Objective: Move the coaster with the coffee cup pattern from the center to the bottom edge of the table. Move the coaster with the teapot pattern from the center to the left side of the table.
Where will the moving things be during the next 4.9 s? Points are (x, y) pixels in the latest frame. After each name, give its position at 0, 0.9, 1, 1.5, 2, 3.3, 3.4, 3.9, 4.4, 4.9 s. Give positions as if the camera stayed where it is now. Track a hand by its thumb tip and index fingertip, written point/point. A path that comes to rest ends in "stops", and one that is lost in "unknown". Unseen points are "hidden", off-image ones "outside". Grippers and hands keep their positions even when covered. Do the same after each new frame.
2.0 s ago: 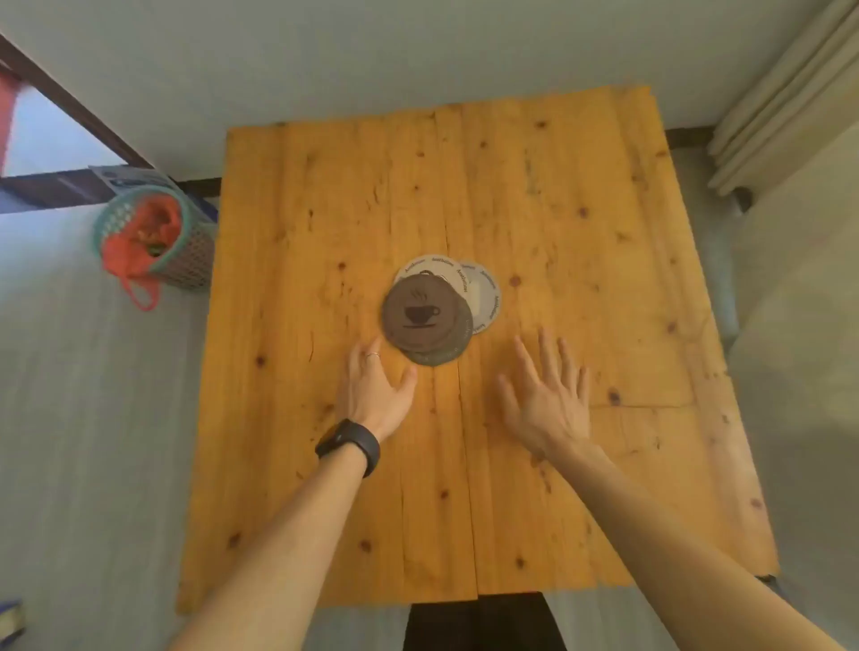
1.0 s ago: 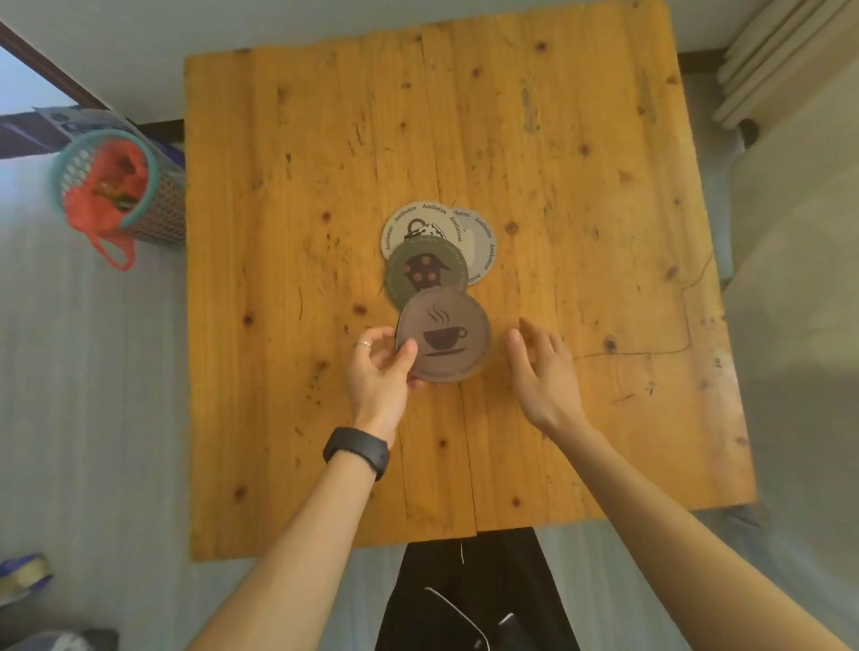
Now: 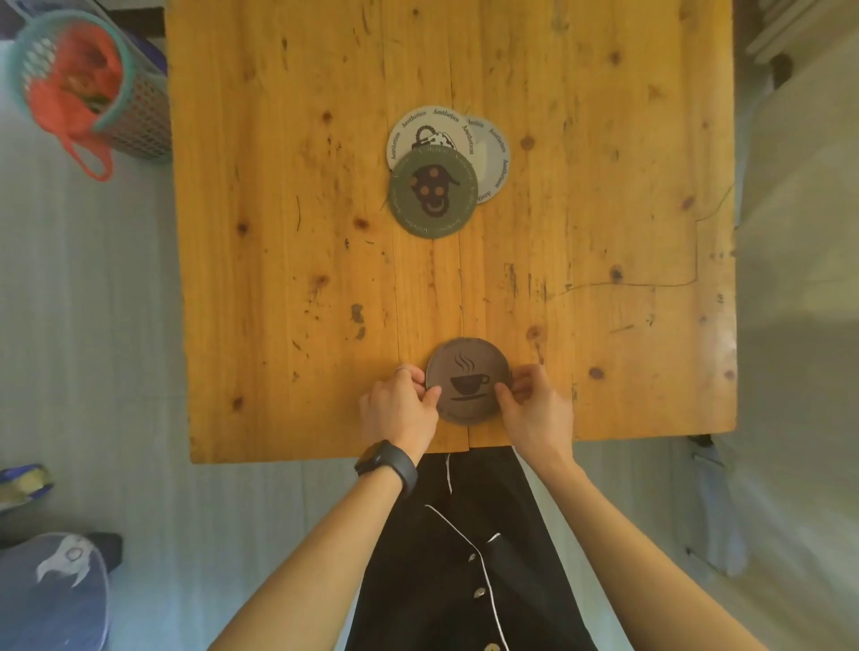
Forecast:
green dotted teapot coaster: (432, 192) (432, 192) (432, 192) (432, 192) (432, 192) (776, 459) (850, 475) outside outside outside
left hand: (438, 381)/(425, 382) (440, 391)/(426, 372) (439, 391)/(425, 371) (437, 397)/(426, 366) (430, 233)/(396, 216) (719, 409)/(682, 383) (775, 447)/(738, 411) outside outside (852, 149)/(794, 157)
right hand: (499, 385)/(510, 380) (500, 394)/(512, 385) (499, 393)/(510, 384) (498, 398)/(507, 378) (490, 250)/(508, 225) (796, 464)/(791, 455) (858, 486)/(855, 475) outside outside outside

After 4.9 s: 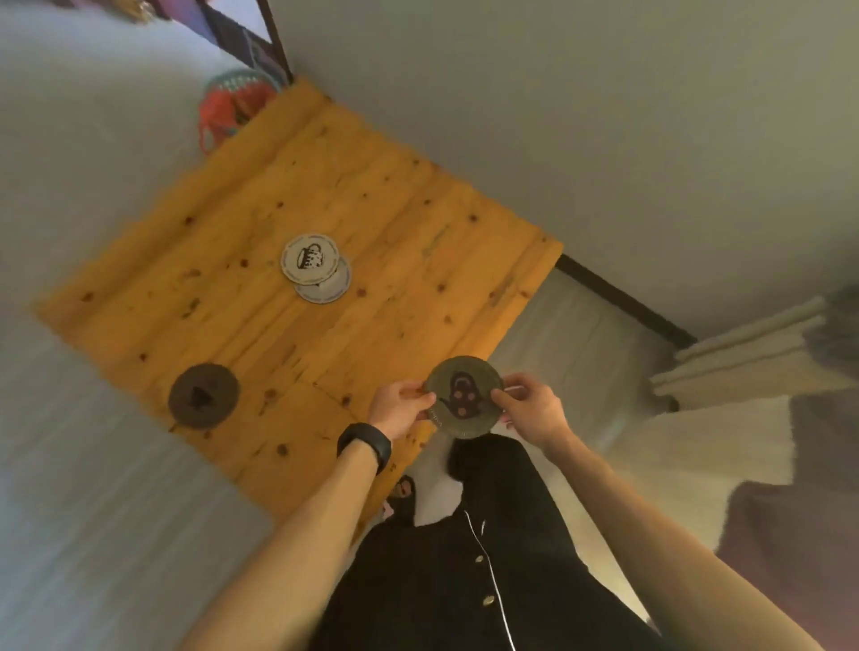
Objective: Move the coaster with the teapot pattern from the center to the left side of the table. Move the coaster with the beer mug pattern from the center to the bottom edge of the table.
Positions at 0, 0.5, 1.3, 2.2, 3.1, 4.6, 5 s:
green dotted teapot coaster: (464, 396) (446, 350) (438, 364) (426, 353) stops
cream beer mug coaster: (310, 259) (310, 259) (310, 259) (310, 259) (310, 259) (388, 271) (566, 276)
left hand: (435, 396)/(426, 386) (429, 373)/(421, 373) (419, 385)/(414, 388) (405, 372)/(403, 373) (411, 373)/(404, 361) (368, 274)/(360, 261) (546, 270)/(533, 263)
right hand: (495, 391)/(496, 389) (464, 331)/(465, 330) (452, 343)/(452, 344) (439, 330)/(441, 328) (440, 333)/(432, 330) (419, 270)/(415, 270) (585, 261)/(579, 261)

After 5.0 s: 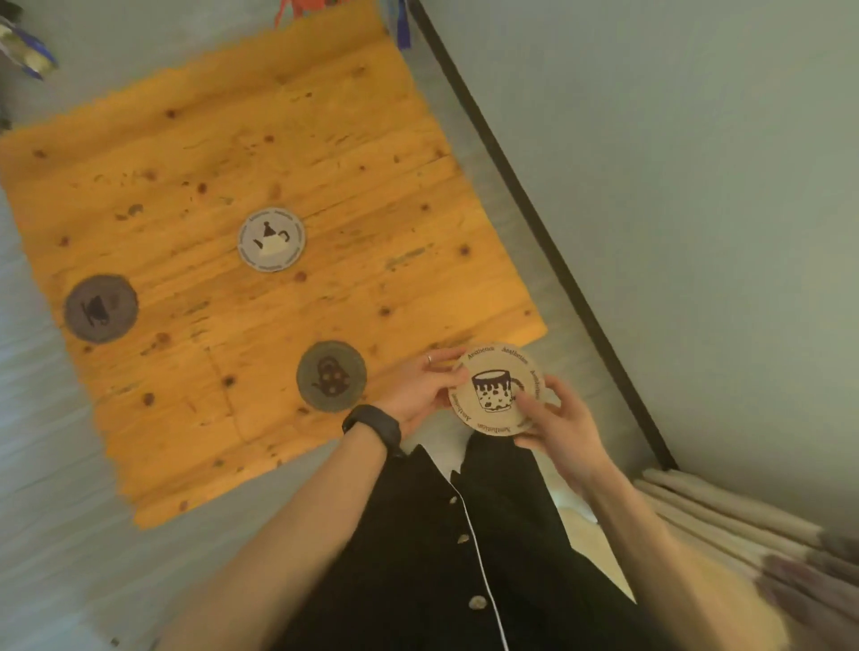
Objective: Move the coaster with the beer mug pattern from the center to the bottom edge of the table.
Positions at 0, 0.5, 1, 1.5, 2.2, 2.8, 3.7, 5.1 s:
cream beer mug coaster: (497, 389) (668, 289) (617, 192) (468, 164) (403, 175) (413, 169) stops
left hand: (468, 376)/(468, 355) (662, 279)/(641, 273) (605, 196)/(591, 196) (461, 180)/(449, 189) (408, 190)/(401, 199) (418, 189)/(422, 197) (417, 186)/(423, 198) (286, 229)/(260, 266)
right hand: (517, 391)/(520, 382) (700, 287)/(706, 272) (643, 180)/(648, 155) (476, 134)/(467, 125) (389, 154)/(385, 151) (402, 151)/(399, 141) (400, 149)/(401, 141) (322, 185)/(284, 177)

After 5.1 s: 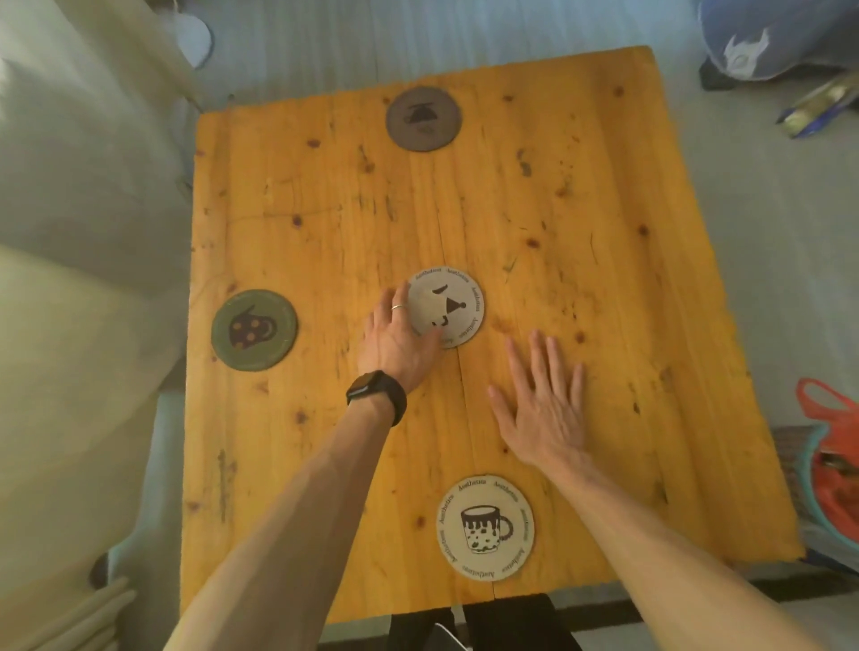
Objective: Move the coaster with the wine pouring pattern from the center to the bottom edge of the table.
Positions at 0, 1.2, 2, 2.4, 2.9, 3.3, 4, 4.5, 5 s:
gray pouring pot coaster: (444, 307) (647, 511) outside outside outside (785, 186) (676, 241) (650, 260) (648, 263)
left hand: (437, 325)/(401, 282) (604, 523)/(586, 494) outside outside outside (789, 209)/(761, 211) (695, 272)/(693, 278) (660, 292)/(661, 295) (668, 292)/(644, 295)
right hand: (495, 386)/(519, 340) (707, 581)/(727, 570) outside outside outside (830, 139)/(800, 131) (679, 201)/(652, 205) (652, 223)/(632, 226) (649, 229)/(620, 227)

